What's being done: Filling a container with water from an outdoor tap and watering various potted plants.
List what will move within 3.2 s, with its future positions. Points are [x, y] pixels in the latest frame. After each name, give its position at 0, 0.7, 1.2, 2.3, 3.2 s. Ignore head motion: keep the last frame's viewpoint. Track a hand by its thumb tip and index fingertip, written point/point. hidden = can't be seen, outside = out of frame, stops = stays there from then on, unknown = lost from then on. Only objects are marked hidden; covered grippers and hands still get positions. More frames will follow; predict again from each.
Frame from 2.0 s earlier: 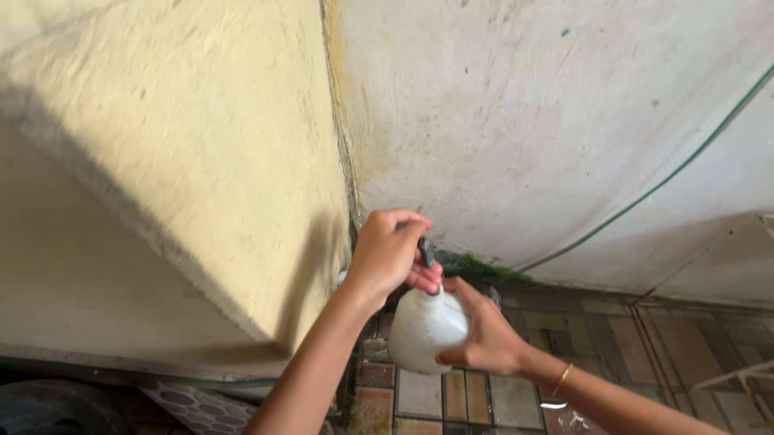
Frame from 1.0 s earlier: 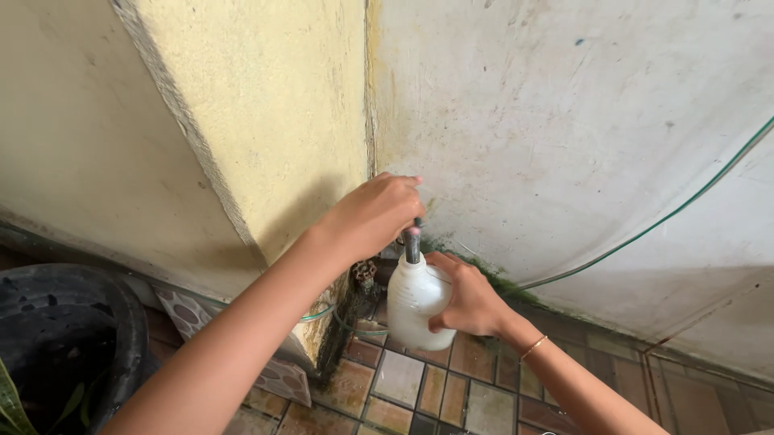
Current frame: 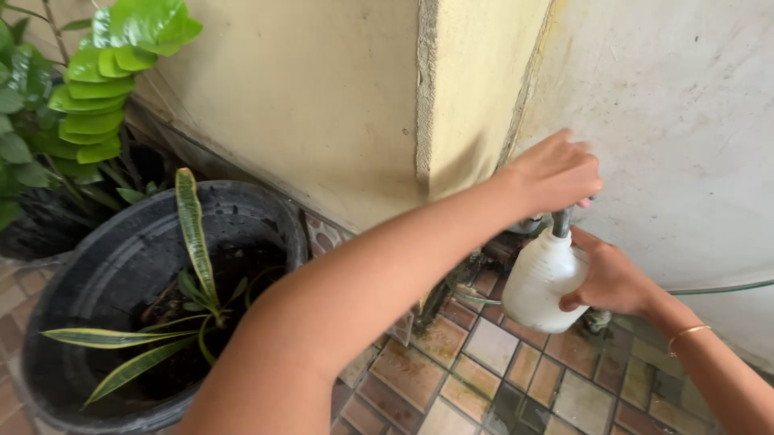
white plastic bottle: [545, 283] [537, 284] [538, 297] [549, 291] [547, 294]
metal tap with green handle: [564, 211] [575, 207] hidden [557, 194] [557, 194]
left hand: [581, 209]/[567, 189] [572, 199]/[579, 200] [587, 182]/[585, 189] [566, 272]/[551, 245] [566, 273]/[558, 239]
right hand: [560, 306]/[556, 235] [560, 307]/[557, 268] [556, 309]/[555, 263] [570, 312]/[553, 255] [569, 314]/[554, 264]

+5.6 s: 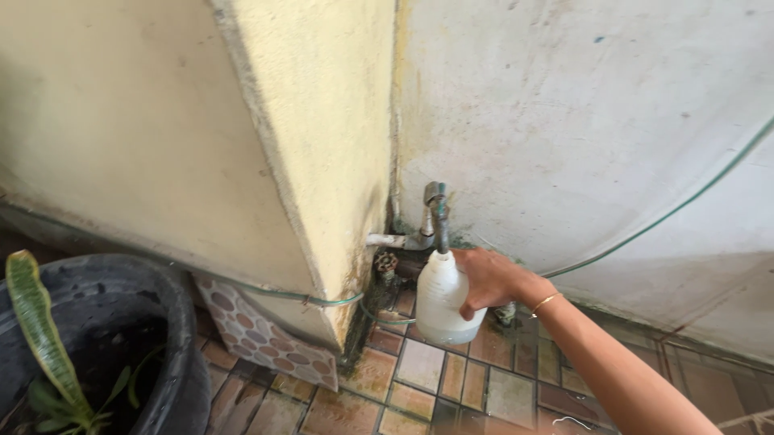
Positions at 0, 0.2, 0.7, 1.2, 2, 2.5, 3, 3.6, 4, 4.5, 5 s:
white plastic bottle: [446, 300] [452, 296] [448, 297] [452, 298] [451, 299] [451, 301] [451, 300] [450, 302] [448, 304] [435, 320] [429, 323]
left hand: outside/[519, 420] [468, 347]/[440, 330] [453, 271]/[441, 252] [452, 267]/[442, 260] [452, 269]/[437, 261] [452, 269]/[436, 262] [452, 270]/[438, 262] [451, 273]/[436, 265] [446, 283]/[442, 271] [423, 307]/[428, 287] [422, 310]/[424, 294]
right hand: [467, 314]/[450, 273] [460, 312]/[446, 263] [466, 312]/[446, 265] [466, 314]/[442, 261] [467, 314]/[443, 263] [466, 315]/[445, 267] [465, 316]/[443, 266] [466, 317]/[446, 271] [466, 321]/[444, 276] [453, 336]/[430, 295] [449, 338]/[427, 300]

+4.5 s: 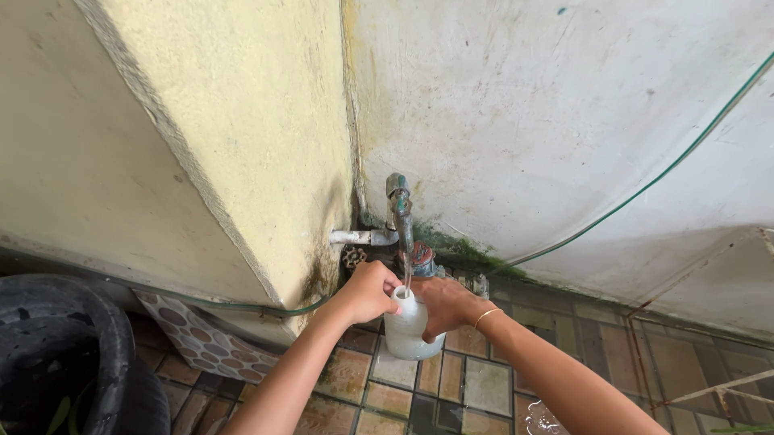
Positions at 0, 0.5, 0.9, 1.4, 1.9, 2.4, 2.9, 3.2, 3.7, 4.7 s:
left hand: [398, 314]/[402, 291] [398, 316]/[400, 299] [399, 318]/[398, 300] [399, 317]/[400, 300] [398, 317]/[397, 301] [402, 315]/[398, 302] [403, 319]/[395, 304] [403, 320]/[398, 299] [410, 321]/[413, 299] [395, 334]/[400, 302]
right hand: [430, 341]/[405, 300] [427, 343]/[403, 304] [429, 346]/[404, 305] [427, 344]/[403, 303] [427, 345]/[402, 298] [448, 313]/[420, 282] [435, 198]/[411, 175] [422, 189]/[396, 173] [402, 211]/[385, 184] [401, 214]/[386, 185]

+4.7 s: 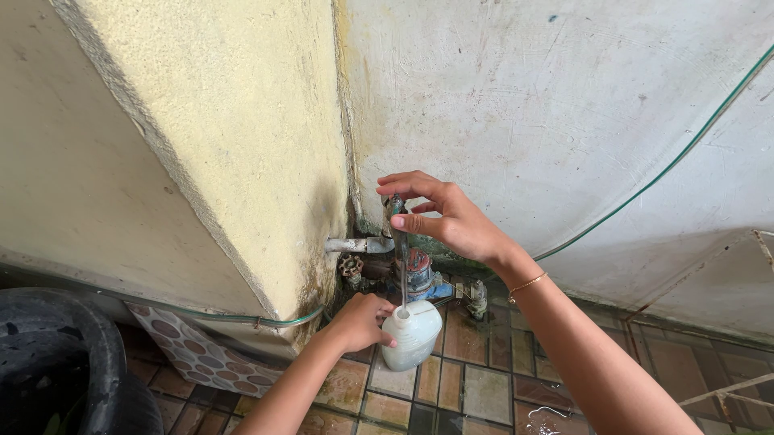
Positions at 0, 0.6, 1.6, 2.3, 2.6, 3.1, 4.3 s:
left hand: [393, 345]/[399, 312] [405, 327]/[394, 311] stops
right hand: [392, 223]/[377, 193] [394, 221]/[379, 193] [394, 222]/[379, 192] [395, 221]/[382, 193] [395, 220]/[381, 192] [394, 220]/[386, 192] [389, 219]/[401, 193]

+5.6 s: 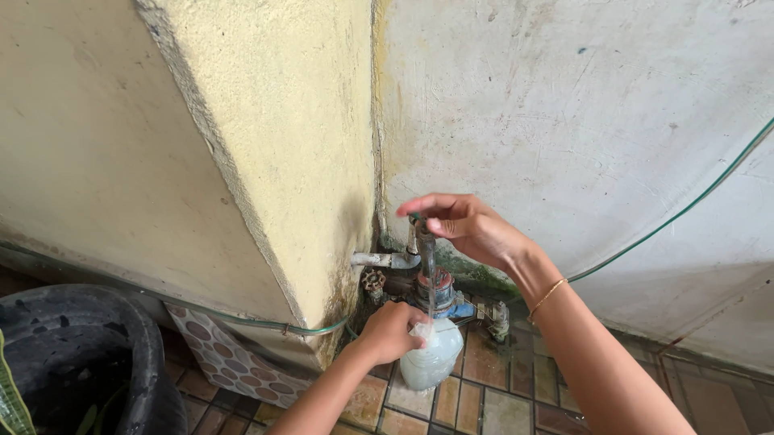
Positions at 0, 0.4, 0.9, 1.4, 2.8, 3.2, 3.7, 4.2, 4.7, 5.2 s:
white plastic bottle: [431, 354] [432, 356] [432, 354] [434, 350] [443, 358] [406, 379] outside outside outside outside
metal tap with green handle: [422, 224] [425, 223] [422, 221] [425, 214] [441, 238] [441, 238] [441, 238] [441, 238] [441, 238] hidden
left hand: [425, 345]/[427, 322] [422, 346]/[427, 324] [425, 347]/[427, 323] [441, 300]/[441, 286] [456, 376]/[436, 350] [414, 411]/[386, 364] outside outside outside outside
right hand: [425, 230]/[403, 211] [400, 213]/[415, 198] [430, 230]/[410, 208] [404, 211]/[422, 201] [488, 335]/[466, 310] [420, 409]/[383, 369] outside/[162, 412] outside outside outside

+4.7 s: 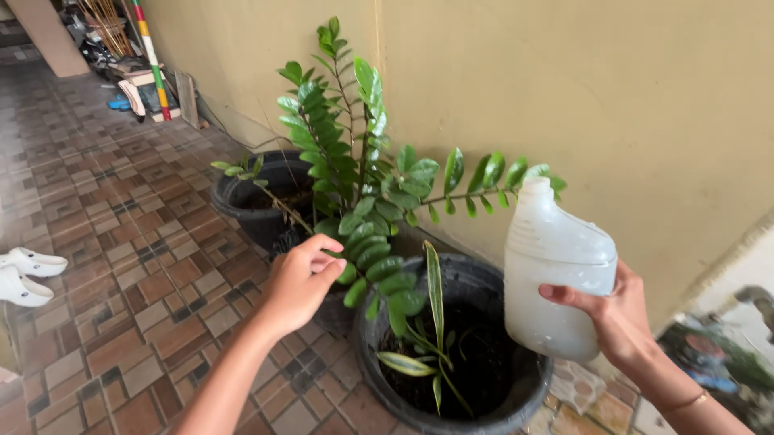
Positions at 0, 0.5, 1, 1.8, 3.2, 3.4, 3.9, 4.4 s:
white plastic bottle: [556, 275] [489, 171] [405, 105] [391, 113] [353, 189] [352, 191] [388, 165] [401, 190]
left hand: [344, 260]/[341, 249] [425, 177]/[410, 147] [355, 119]/[355, 125] [346, 111]/[348, 117] [343, 108]/[346, 115] [343, 109]/[347, 115] [337, 111]/[340, 118] [335, 113]/[338, 117]
right hand: [549, 289]/[565, 251] [484, 192]/[504, 160] [394, 123]/[419, 101] [383, 125]/[403, 99] [353, 207]/[367, 185] [351, 207]/[367, 187] [387, 183]/[402, 159] [398, 207]/[415, 185]

